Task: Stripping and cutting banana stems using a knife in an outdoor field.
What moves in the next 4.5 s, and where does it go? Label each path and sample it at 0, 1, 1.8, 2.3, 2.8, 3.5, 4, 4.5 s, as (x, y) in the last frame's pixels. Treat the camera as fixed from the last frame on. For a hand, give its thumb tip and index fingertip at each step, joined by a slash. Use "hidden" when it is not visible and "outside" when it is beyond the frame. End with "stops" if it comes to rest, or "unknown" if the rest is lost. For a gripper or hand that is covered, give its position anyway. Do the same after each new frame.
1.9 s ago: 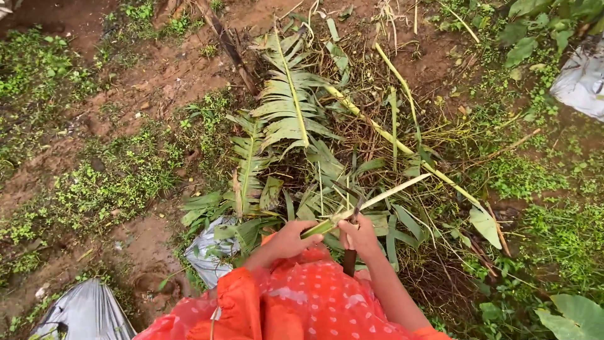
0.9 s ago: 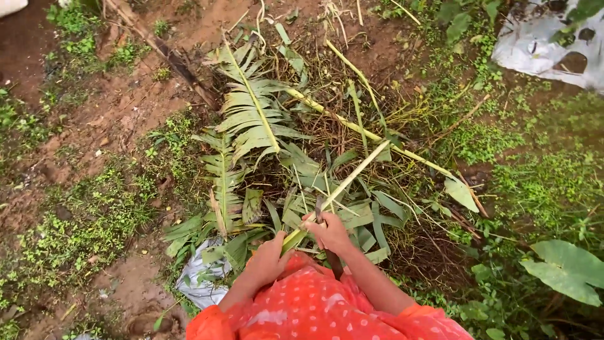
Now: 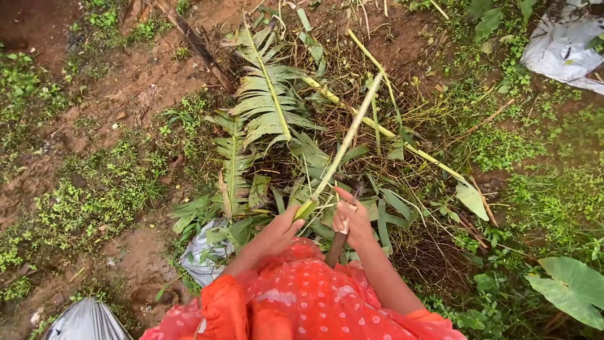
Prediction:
green banana leaf stalk: (311, 202) (313, 214) (305, 223) (313, 217) (314, 220) (311, 231) (308, 226) (312, 224)
left hand: (302, 221)/(304, 215) (305, 214)/(312, 229) (299, 215)/(306, 218) (300, 211)/(310, 222) (305, 210)/(303, 227) (306, 218)/(306, 234) (300, 213)/(299, 230) (304, 212)/(305, 235)
right hand: (336, 206)/(335, 189) (322, 211)/(329, 201) (316, 207)/(318, 198) (329, 202)/(330, 208) (328, 206)/(326, 214) (323, 219)/(323, 224) (330, 216)/(322, 208) (327, 220)/(316, 209)

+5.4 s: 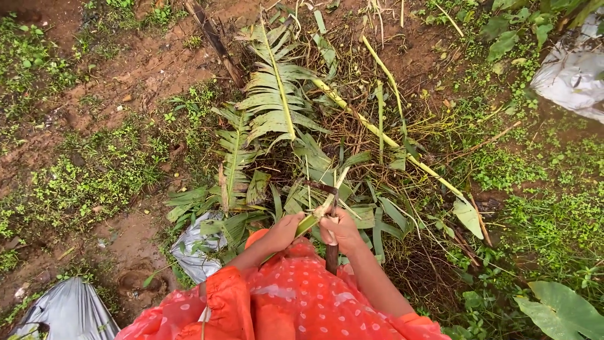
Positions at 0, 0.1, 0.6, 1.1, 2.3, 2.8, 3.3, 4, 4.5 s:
left hand: (302, 211)/(301, 236) (303, 211)/(302, 237) (305, 209)/(302, 237) (301, 211)/(305, 239) (289, 206)/(296, 215) (307, 226)/(298, 203) (308, 226)/(298, 204) (308, 222)/(305, 210) (309, 231)/(307, 228)
right hand: (321, 221)/(320, 212) (322, 219)/(320, 211) (322, 216)/(322, 211) (316, 219)/(318, 221) (319, 213)/(315, 213) (326, 210)/(327, 215) (331, 216)/(334, 217) (329, 208)/(329, 210) (321, 211)/(323, 214)

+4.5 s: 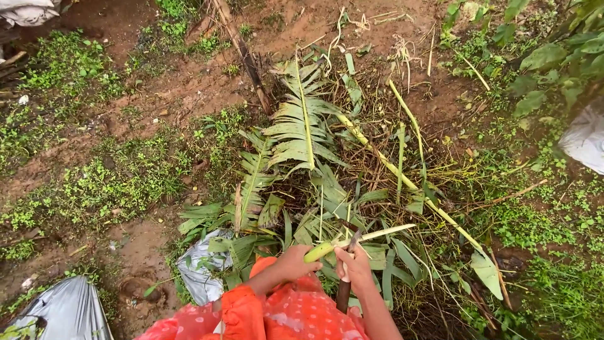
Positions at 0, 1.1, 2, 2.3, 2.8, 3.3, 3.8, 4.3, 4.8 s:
green banana leaf stalk: (318, 252) (313, 258) (315, 268) (310, 267) (299, 259) (306, 253) (310, 254) (311, 258) (303, 256)
curved knife with wooden handle: (347, 264) (343, 267) (340, 275) (338, 272) (333, 270) (336, 261) (340, 260) (339, 259) (362, 268)
left hand: (320, 267)/(318, 265) (317, 270)/(316, 266) (321, 284)/(319, 277) (315, 277)/(312, 274) (304, 269)/(304, 269) (308, 263)/(309, 261) (310, 264)/(310, 259) (310, 272)/(306, 270) (304, 270)/(301, 265)
right hand: (334, 249)/(336, 252) (329, 256)/(335, 266) (330, 275)/(330, 274) (324, 266)/(325, 272) (319, 261)/(319, 265) (321, 253)/(322, 261) (326, 252)/(329, 261) (325, 258)/(329, 262) (350, 255)/(349, 261)

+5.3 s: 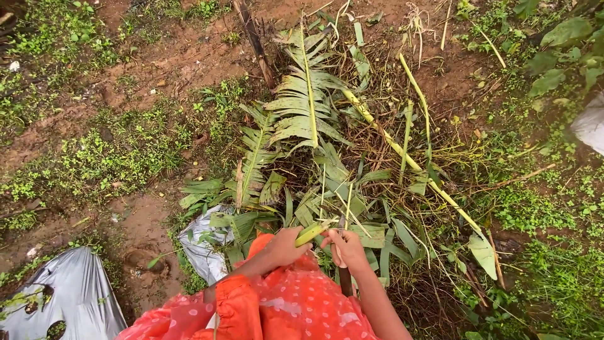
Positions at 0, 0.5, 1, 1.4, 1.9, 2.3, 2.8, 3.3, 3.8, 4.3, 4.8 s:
curved knife with wooden handle: (342, 248) (340, 245) (341, 245) (341, 247) (343, 245) (345, 247) (351, 246) (347, 241) (344, 236) (339, 234) (338, 232)
right hand: (328, 229)/(323, 247) (326, 232)/(329, 240) (330, 233)/(332, 241) (328, 232)/(329, 243) (331, 235)/(332, 239) (333, 238)/(334, 240) (336, 239)/(335, 236) (329, 238)/(333, 229) (333, 239)/(331, 235) (328, 234)/(338, 242) (328, 239)/(337, 245)

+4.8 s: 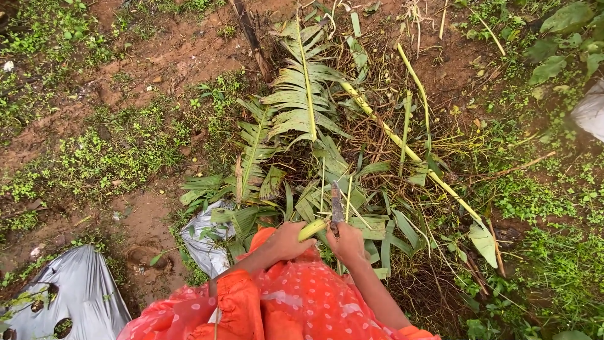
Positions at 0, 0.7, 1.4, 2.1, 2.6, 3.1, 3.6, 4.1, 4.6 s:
green banana leaf stalk: (311, 229) (309, 233) (308, 238) (305, 235) (291, 243) stops
curved knife with wooden handle: (337, 224) (333, 225) (337, 233) (334, 231) (320, 242) stops
left hand: (316, 244)/(308, 236) (314, 249)/(307, 238) (310, 252)/(304, 244) (314, 244)/(306, 236) (302, 253)/(301, 240) (300, 255)/(297, 238) (297, 259)/(293, 242) (299, 259)/(294, 241) (306, 257)/(300, 244)
right hand: (327, 231)/(336, 237) (326, 231)/(337, 239) (327, 241)/(325, 239) (325, 239)/(328, 244) (314, 253)/(327, 254) (313, 255)/(324, 258) (308, 257)/(322, 258) (310, 254)/(323, 261) (308, 251)/(323, 258)

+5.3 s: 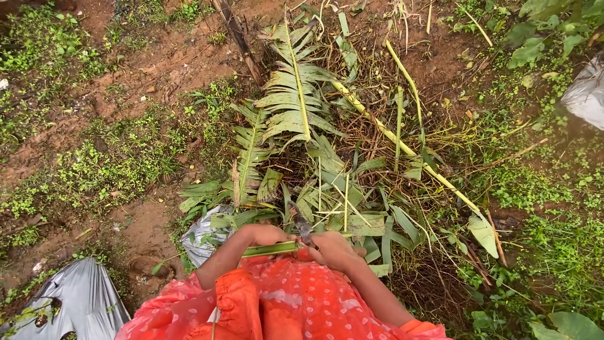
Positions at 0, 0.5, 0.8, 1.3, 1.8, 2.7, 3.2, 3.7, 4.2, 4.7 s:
green banana leaf stalk: (270, 249) (262, 238) (257, 226) (285, 234) (274, 247) (278, 230) (266, 254) (243, 235) (268, 218) (195, 210)
curved knife with wooden handle: (306, 233) (303, 234) (305, 231) (318, 223) (312, 223) (317, 223) (302, 219) (297, 222) (309, 216) (329, 221)
left hand: (295, 242)/(290, 252) (293, 243)/(296, 236) (296, 247)/(291, 233) (303, 244)/(297, 226) (296, 231)/(295, 244) (298, 244)/(297, 224) (293, 239)/(287, 264) (294, 246)/(284, 243) (282, 213)/(281, 210) (211, 204)/(206, 196)
right hand: (308, 248)/(313, 244) (311, 252)/(319, 250) (311, 246)/(320, 246) (313, 235)/(324, 241) (310, 242)/(321, 241) (308, 229)/(320, 240) (303, 241)/(316, 242) (310, 241)/(317, 244) (299, 227)/(301, 234) (322, 226)/(327, 242)

